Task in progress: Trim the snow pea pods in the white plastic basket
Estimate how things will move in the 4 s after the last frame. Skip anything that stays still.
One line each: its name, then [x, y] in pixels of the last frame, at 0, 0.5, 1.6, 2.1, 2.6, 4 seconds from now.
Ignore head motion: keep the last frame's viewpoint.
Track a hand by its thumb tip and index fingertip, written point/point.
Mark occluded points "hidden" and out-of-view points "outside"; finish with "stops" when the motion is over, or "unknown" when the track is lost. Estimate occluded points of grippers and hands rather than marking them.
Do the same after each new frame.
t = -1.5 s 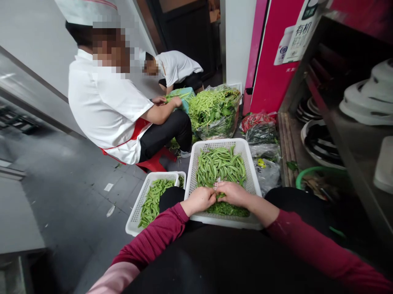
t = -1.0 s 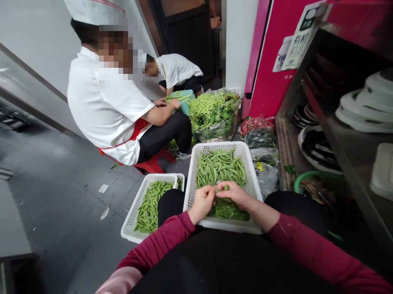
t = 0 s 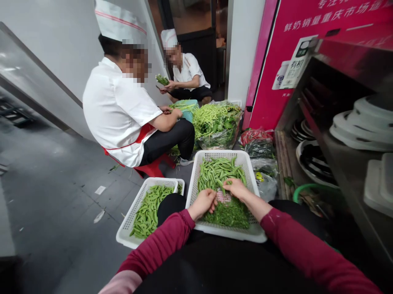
handful of green snow pea pods: [228, 183] [225, 196] hidden [223, 172] [229, 197] hidden
left hand: [217, 194]/[219, 199] [219, 202]/[214, 205] [216, 204]/[220, 208] [218, 216]/[223, 217] [225, 203]/[225, 204] [221, 222]/[227, 214]
right hand: [223, 185]/[223, 185] [224, 198]/[222, 197] unknown

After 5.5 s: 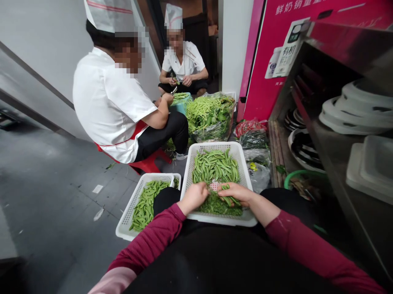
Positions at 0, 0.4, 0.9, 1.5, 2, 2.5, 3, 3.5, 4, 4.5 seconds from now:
handful of green snow pea pods: [227, 197] [227, 197] [226, 180] [218, 176] [219, 183] [223, 193] [223, 196] [230, 184] [226, 192] hidden
left hand: [206, 191]/[206, 195] [214, 201]/[216, 196] [212, 191]/[212, 199] [211, 208]/[216, 208] [208, 205]/[209, 208] [216, 194]/[214, 199] [216, 197]/[213, 203] [216, 199]/[216, 199] [212, 192]/[213, 200] [214, 216]/[219, 214]
right hand: [218, 194]/[221, 195] [219, 197]/[220, 199] [220, 177]/[221, 179] [219, 180]/[218, 181] [217, 184]/[213, 182] [219, 194]/[216, 192] [218, 197]/[217, 195] [225, 184]/[227, 182] [217, 192]/[218, 190] [220, 174]/[219, 173]

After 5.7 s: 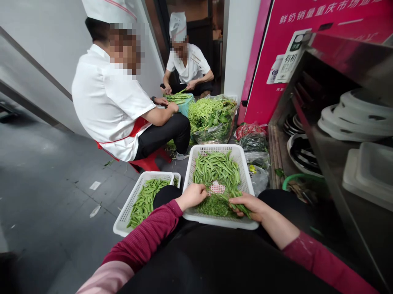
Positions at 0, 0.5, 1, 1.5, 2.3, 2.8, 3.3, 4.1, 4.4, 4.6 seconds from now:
handful of green snow pea pods: [239, 204] [225, 211] [228, 169] [234, 182] [233, 200] [226, 213] [229, 184] [233, 198] [233, 205] [237, 208]
left hand: [205, 192]/[206, 195] [218, 214]/[212, 217] [213, 211]/[218, 204] [217, 194]/[215, 196] [206, 190]/[207, 193] [216, 218]/[214, 223] [208, 208]/[212, 201] [224, 200]/[222, 202] [216, 200]/[214, 202] [211, 196]/[215, 188]
right hand: [228, 201]/[229, 200] [225, 221]/[224, 215] [226, 170]/[225, 169] [225, 175]/[226, 176] [224, 199]/[224, 198] [223, 221]/[222, 217] [228, 186]/[227, 184] [225, 187]/[226, 189] [223, 197]/[224, 197] [226, 201]/[225, 200]

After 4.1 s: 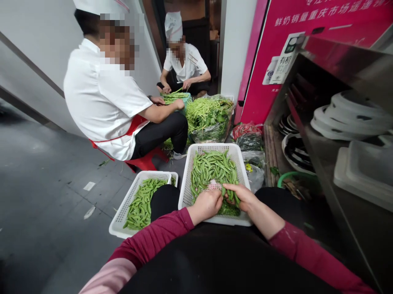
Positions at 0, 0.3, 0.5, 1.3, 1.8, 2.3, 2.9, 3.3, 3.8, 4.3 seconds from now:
handful of green snow pea pods: [231, 196] [231, 203] [235, 205] [224, 183] hidden hidden hidden hidden hidden hidden
small bunch of green snow pea pods: hidden hidden hidden hidden hidden [225, 181] [215, 189] [216, 196] [216, 203] [240, 181]
left hand: [221, 198]/[220, 200] [214, 198]/[212, 201] [208, 195]/[213, 187] [212, 214]/[215, 206] [208, 218]/[208, 218] [200, 211]/[201, 215] [209, 195]/[209, 191] [212, 199]/[212, 202] [211, 212]/[213, 215] [205, 212]/[205, 211]
right hand: [223, 185]/[224, 187] [221, 195]/[222, 195] [224, 199]/[223, 198] [215, 179]/[215, 175] [136, 179]/[144, 173] [225, 181]/[224, 184] [221, 188]/[217, 188] [221, 195]/[216, 195] [222, 204]/[215, 201] [235, 182]/[234, 179]

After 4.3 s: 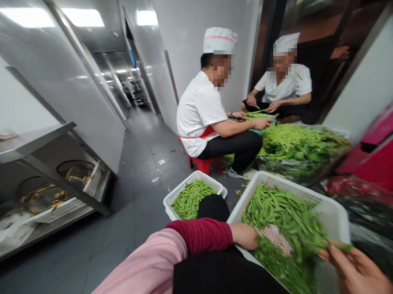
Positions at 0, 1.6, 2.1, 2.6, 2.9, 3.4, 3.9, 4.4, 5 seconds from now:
small bunch of green snow pea pods: [332, 247] [319, 222] [271, 225] [282, 227] [286, 247] [289, 247] [295, 260] [353, 248] [301, 229]
left hand: [255, 243]/[254, 242] [251, 213]/[251, 216] [268, 227]/[259, 223] [273, 231]/[273, 236] [281, 250]/[274, 246] [277, 244]/[283, 238] [284, 256]/[278, 255] [257, 220]/[259, 221] [245, 217]/[242, 217]
right hand: [321, 242]/[318, 237] [319, 208]/[319, 211] [272, 217]/[270, 226] [288, 215]/[285, 224] [275, 222]/[272, 232] unknown

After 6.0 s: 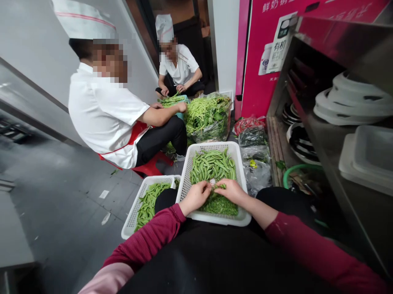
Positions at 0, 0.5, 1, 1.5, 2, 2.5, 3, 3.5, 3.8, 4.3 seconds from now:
small bunch of green snow pea pods: [220, 187] [220, 189] [225, 184] [217, 197] [248, 171] [224, 196] [218, 189] [225, 183] [221, 182] [222, 186]
left hand: [212, 190]/[212, 192] [212, 188]/[211, 193] [212, 200]/[213, 201] [212, 200]/[208, 207] [200, 194]/[203, 190] [198, 195]/[199, 193] [210, 188]/[210, 195] [203, 196]/[204, 200] [213, 194]/[213, 194] [210, 194]/[211, 200]
right hand: [215, 190]/[215, 188] [215, 190]/[213, 190] [221, 186]/[220, 183] [212, 205]/[214, 205] [242, 160]/[245, 165] [212, 193]/[216, 192] [215, 191]/[211, 189] [219, 181]/[218, 180] [219, 181]/[217, 177] [220, 180]/[222, 184]

